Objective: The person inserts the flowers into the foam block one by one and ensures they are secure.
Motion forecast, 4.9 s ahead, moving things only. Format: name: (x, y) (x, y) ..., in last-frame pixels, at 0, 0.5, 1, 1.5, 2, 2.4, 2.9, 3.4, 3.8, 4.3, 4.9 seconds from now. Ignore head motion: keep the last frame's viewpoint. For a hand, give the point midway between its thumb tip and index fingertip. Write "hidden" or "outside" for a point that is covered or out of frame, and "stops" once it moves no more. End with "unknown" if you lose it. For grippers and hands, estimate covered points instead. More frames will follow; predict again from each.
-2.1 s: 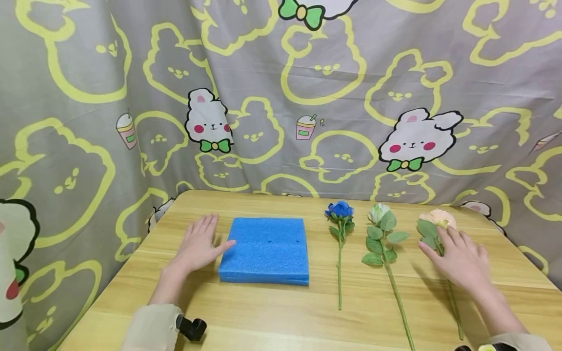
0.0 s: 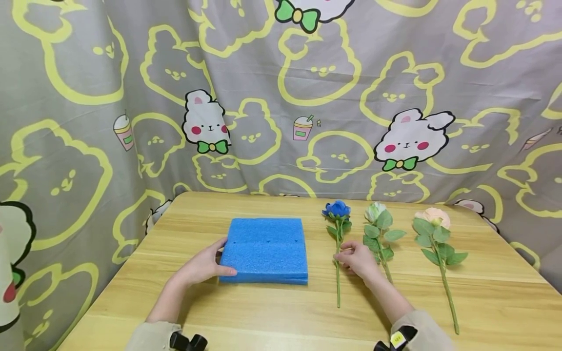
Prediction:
blue artificial rose: (338, 236) (337, 235) (342, 230) (340, 219) (335, 209) (333, 198) (315, 184) (291, 183) (279, 180) (249, 181) (242, 186)
right hand: (339, 254) (338, 254) (340, 252) (339, 243) (333, 239) (326, 233) (306, 216) (283, 213) (270, 209) (241, 208) (234, 213)

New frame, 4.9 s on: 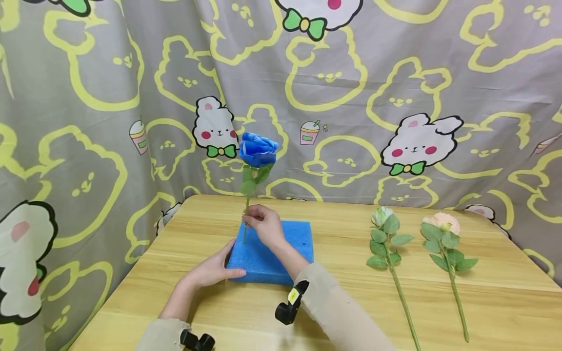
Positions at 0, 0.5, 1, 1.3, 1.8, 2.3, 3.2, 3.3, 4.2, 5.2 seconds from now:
blue artificial rose: (249, 189) (239, 193) stops
right hand: (242, 215) (238, 221) (239, 225) (239, 227) (240, 228) (250, 222) (319, 228) (326, 230) (404, 255) (404, 276)

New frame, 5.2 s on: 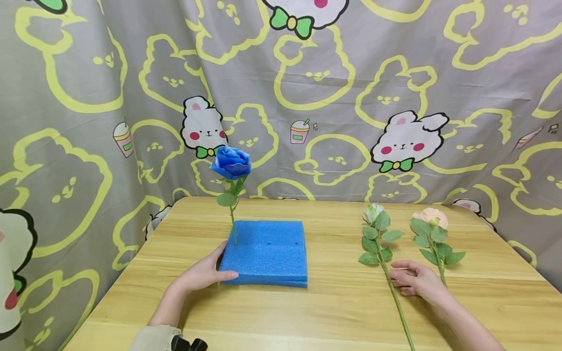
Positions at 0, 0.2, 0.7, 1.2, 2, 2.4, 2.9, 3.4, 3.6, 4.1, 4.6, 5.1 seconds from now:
pale green artificial rose: (382, 260) (382, 260) (382, 261) (383, 259) (384, 253) (384, 249) (385, 242) (385, 232) (385, 226) (375, 209) (357, 193) (336, 176)
right hand: (395, 272) (394, 274) (390, 277) (390, 273) (391, 272) (389, 269) (389, 266) (388, 260) (386, 257) (372, 247) (351, 235) (330, 221)

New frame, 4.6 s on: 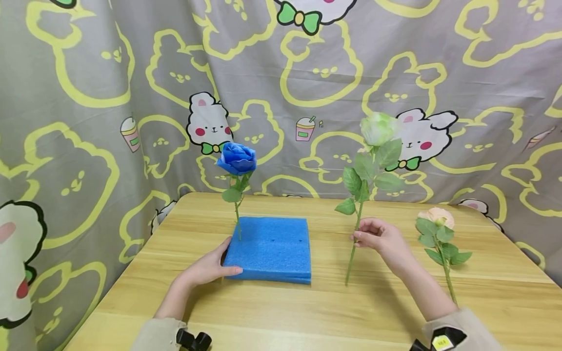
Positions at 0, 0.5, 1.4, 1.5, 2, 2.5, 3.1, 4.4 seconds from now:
pale green artificial rose: (364, 191) (343, 174) (308, 162) (304, 162) (286, 167) (284, 167) (278, 171) (274, 175)
right hand: (356, 234) (335, 219) (303, 205) (299, 205) (282, 207) (278, 204) (274, 210) (272, 216)

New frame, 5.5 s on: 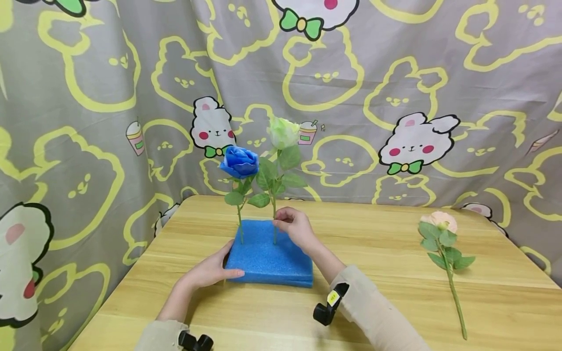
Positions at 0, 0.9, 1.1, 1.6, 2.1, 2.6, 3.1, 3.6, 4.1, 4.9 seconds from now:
right hand: (274, 222) (279, 224) (283, 225) (306, 232) (345, 244) (381, 254) (427, 260) (456, 266) (466, 271) (458, 277)

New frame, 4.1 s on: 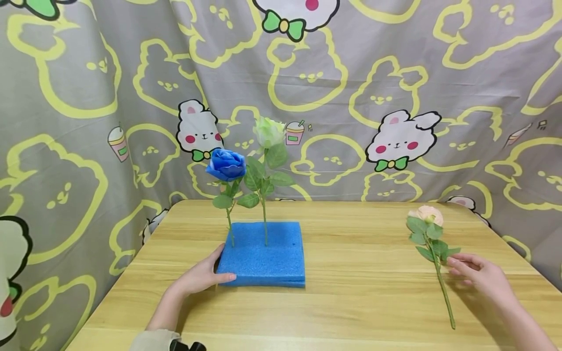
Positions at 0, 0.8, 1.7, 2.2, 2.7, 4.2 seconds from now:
peach artificial rose: (433, 251) (433, 251) (431, 251) (431, 249) (423, 246) (402, 210)
right hand: (452, 263) (445, 269) (439, 271) (441, 270) (431, 272) (408, 247)

